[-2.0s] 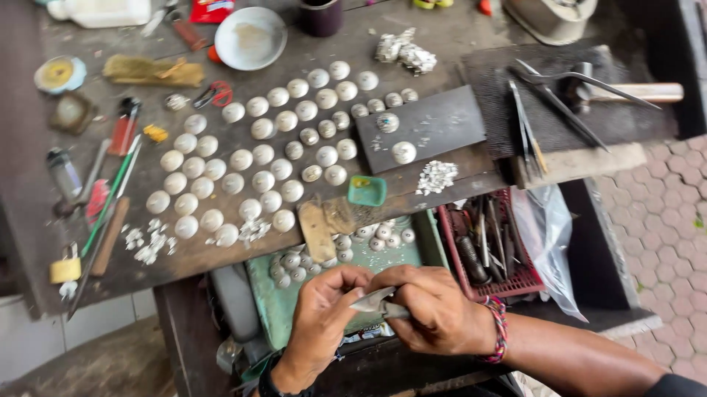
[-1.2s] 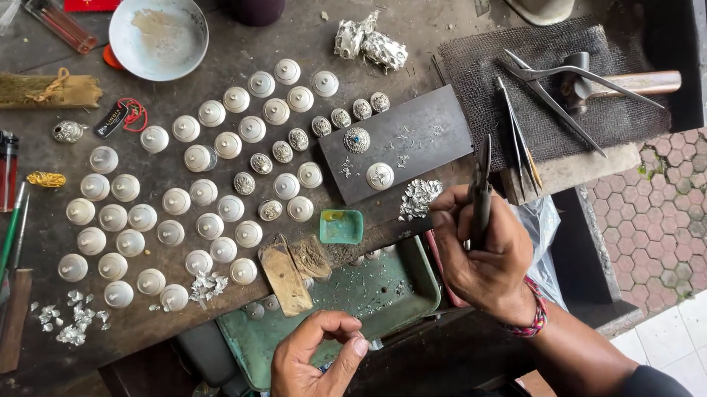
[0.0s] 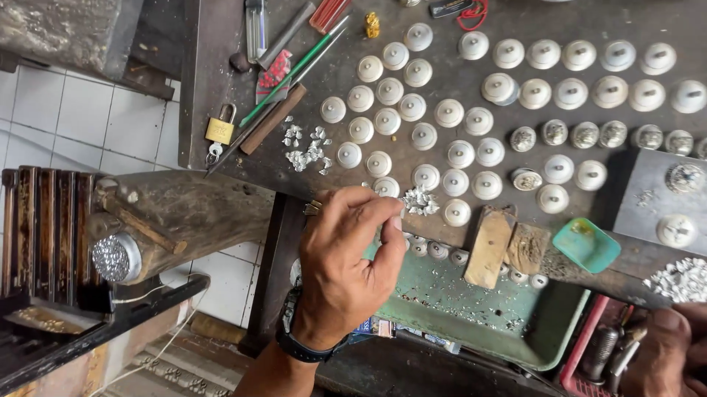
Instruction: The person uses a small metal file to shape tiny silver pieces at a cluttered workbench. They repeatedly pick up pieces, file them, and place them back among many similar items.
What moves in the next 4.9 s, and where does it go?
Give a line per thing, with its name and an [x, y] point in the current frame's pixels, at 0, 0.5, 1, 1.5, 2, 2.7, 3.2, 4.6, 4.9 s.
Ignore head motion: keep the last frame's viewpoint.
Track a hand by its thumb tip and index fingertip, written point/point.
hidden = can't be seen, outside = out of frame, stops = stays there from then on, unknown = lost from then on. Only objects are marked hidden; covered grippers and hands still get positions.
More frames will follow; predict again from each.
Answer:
small metal snips with dark handles: outside outside outside outside [609, 372] [509, 370] [501, 359] [499, 354] [499, 352]
tiny silver piece: hidden hidden hidden [570, 376] [539, 366] [485, 337] [480, 328] [478, 322] [478, 321]
left hand: [394, 218]/[403, 208] [404, 226]/[416, 213] [470, 289]/[465, 290] [554, 371]/[554, 371] [533, 368]/[528, 363] [478, 337]/[474, 341] [475, 331]/[470, 334] [474, 323]/[465, 328] [475, 323]/[466, 328]

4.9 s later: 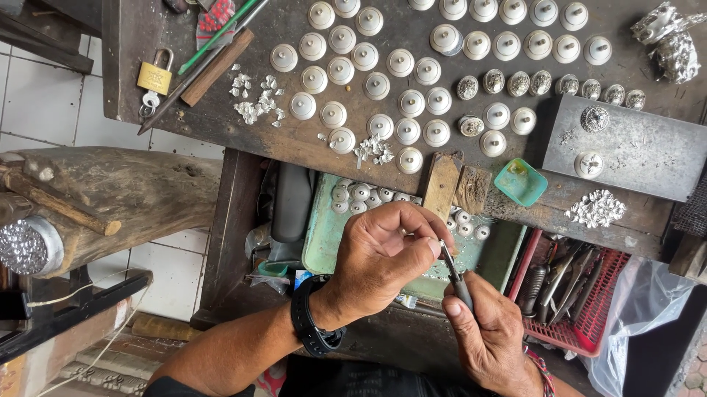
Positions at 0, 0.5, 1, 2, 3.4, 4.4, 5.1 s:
small metal snips with dark handles: [457, 282] [534, 279] [524, 312] [462, 285] [536, 313] [514, 292] [463, 291]
tiny silver piece: [441, 243] [462, 265] [481, 284] [445, 249] [486, 294] [473, 284] [445, 255]
left hand: [438, 245]/[430, 251] [466, 279]/[458, 284] [480, 282]/[477, 286] [442, 247]/[434, 252] [480, 293]/[477, 296] [466, 282]/[462, 288] [440, 257]/[436, 262]
right hand: [452, 301]/[447, 303] [489, 287]/[517, 310] [482, 291]/[522, 318] [466, 310]/[446, 316] [484, 304]/[539, 303] [484, 308]/[501, 329] [464, 316]/[444, 317]

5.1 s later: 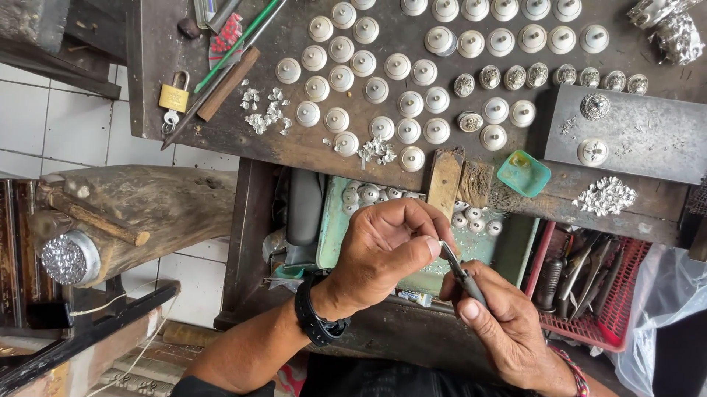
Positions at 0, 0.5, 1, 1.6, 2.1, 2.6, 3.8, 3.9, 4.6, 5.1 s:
small metal snips with dark handles: [464, 279] [464, 278] [465, 278] [542, 309] [537, 298] [481, 281] [474, 281] [499, 288] [534, 313] outside
tiny silver piece: [441, 243] [440, 243] [442, 243] [486, 287] [491, 285] [459, 254] [449, 247] [457, 253] hidden hidden
left hand: [436, 245]/[432, 250] [438, 244]/[433, 250] [439, 244]/[433, 251] [485, 284]/[478, 288] [482, 281]/[488, 280] [453, 255]/[449, 257] [445, 245]/[442, 251] [453, 252]/[452, 257] [496, 284]/[501, 285] [503, 287]/[505, 276]
right hand: [464, 302]/[448, 306] [463, 301]/[453, 309] [465, 300]/[464, 310] [493, 295]/[530, 310] [493, 292]/[530, 282] [486, 308]/[470, 313] [475, 304]/[469, 309] [488, 303]/[487, 309] [515, 306]/[546, 324] [663, 233]/[681, 259]

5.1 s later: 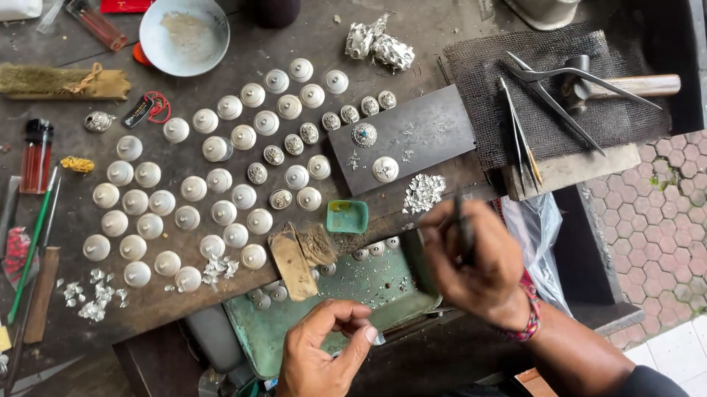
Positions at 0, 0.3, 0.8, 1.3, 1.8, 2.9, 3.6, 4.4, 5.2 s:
small metal snips with dark handles: [462, 229] [482, 188] [469, 210] hidden hidden [388, 291] [388, 281] [393, 297] [380, 339]
left hand: [370, 327]/[368, 314] [368, 319]/[366, 306] [331, 323]/[328, 322] [194, 298]/[185, 292] [184, 286]/[190, 270] [186, 304]/[192, 293] [176, 311]/[178, 305] [199, 338]/[213, 327] [334, 329]/[347, 319]
right hand: [428, 229]/[449, 244] [449, 190]/[458, 205] [425, 209]/[441, 229] [420, 217]/[438, 214] [427, 217]/[437, 218] [357, 301]/[392, 324] [355, 292]/[389, 318] [359, 307]/[375, 310] [350, 332]/[387, 344]

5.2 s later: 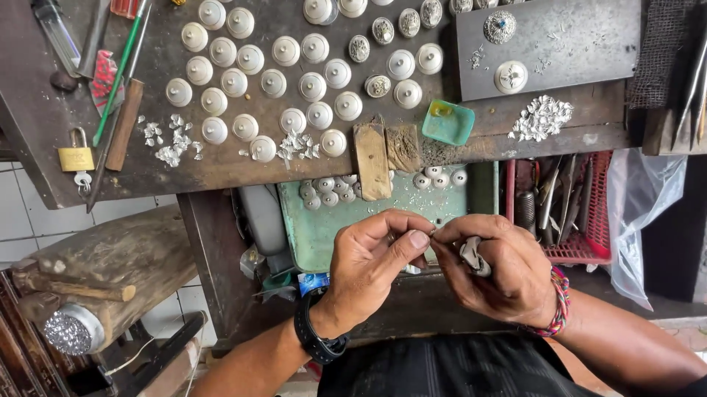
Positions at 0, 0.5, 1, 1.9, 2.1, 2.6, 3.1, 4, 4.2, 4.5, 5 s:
small metal snips with dark handles: [474, 256] [501, 229] [485, 257] [402, 257] [403, 255] [399, 256] [398, 254] [399, 251] [402, 250] [421, 243] [423, 242]
tiny silver piece: [432, 234] [445, 230] [428, 241] [358, 226] [353, 226] [354, 228] [353, 227] [355, 224] [355, 222] [370, 225] [365, 231]
left hand: [420, 235]/[431, 231] [425, 241]/[436, 231] [423, 243]/[426, 243] [349, 232]/[352, 234] [345, 231]/[348, 236] [348, 231]/[351, 235] [348, 229]/[347, 236] [350, 227]/[349, 232] [350, 225]/[349, 231] [365, 229]/[366, 234] [361, 232]/[359, 234]
right hand: [438, 242]/[485, 262] [448, 235]/[495, 238] [442, 245]/[481, 258] [405, 284]/[404, 286] [404, 282]/[399, 280] [399, 283]/[394, 279] [398, 279]/[392, 273] [398, 274]/[397, 274] [400, 273]/[405, 276] [414, 265]/[416, 265] [424, 265]/[412, 262]

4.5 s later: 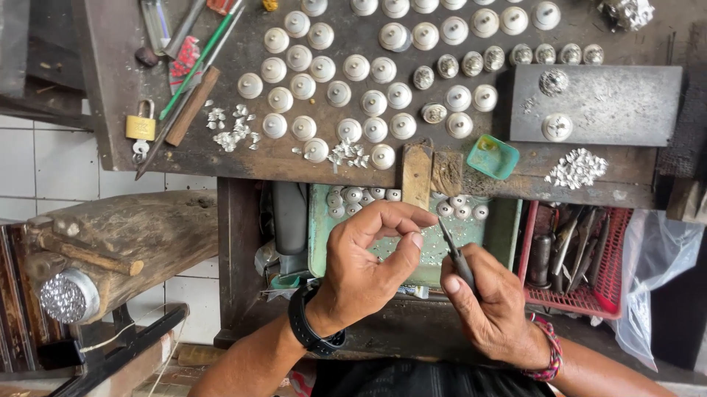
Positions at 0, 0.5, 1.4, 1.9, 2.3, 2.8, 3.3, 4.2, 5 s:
small metal snips with dark handles: [458, 260] [462, 259] [442, 262] [446, 262] [484, 269] [510, 272] [453, 269] [432, 269] [433, 265]
tiny silver piece: [422, 233] [419, 237] [403, 235] [404, 236] [425, 246] [460, 271] [425, 246] [406, 232] [405, 229]
left hand: [417, 236]/[417, 240] [415, 237]/[412, 240] [400, 235]/[392, 237] [400, 235]/[394, 239] [423, 242]/[419, 248] [456, 270]/[453, 271] [420, 246]/[417, 250] [401, 236]/[395, 245] [401, 231]/[397, 241]
right hand: [452, 279]/[448, 281] [464, 279]/[446, 277] [448, 283]/[435, 287] [450, 282]/[470, 294] [457, 284]/[475, 283] [466, 273]/[502, 282] [457, 296]/[453, 308] [434, 292]/[428, 301] [430, 286]/[425, 285]

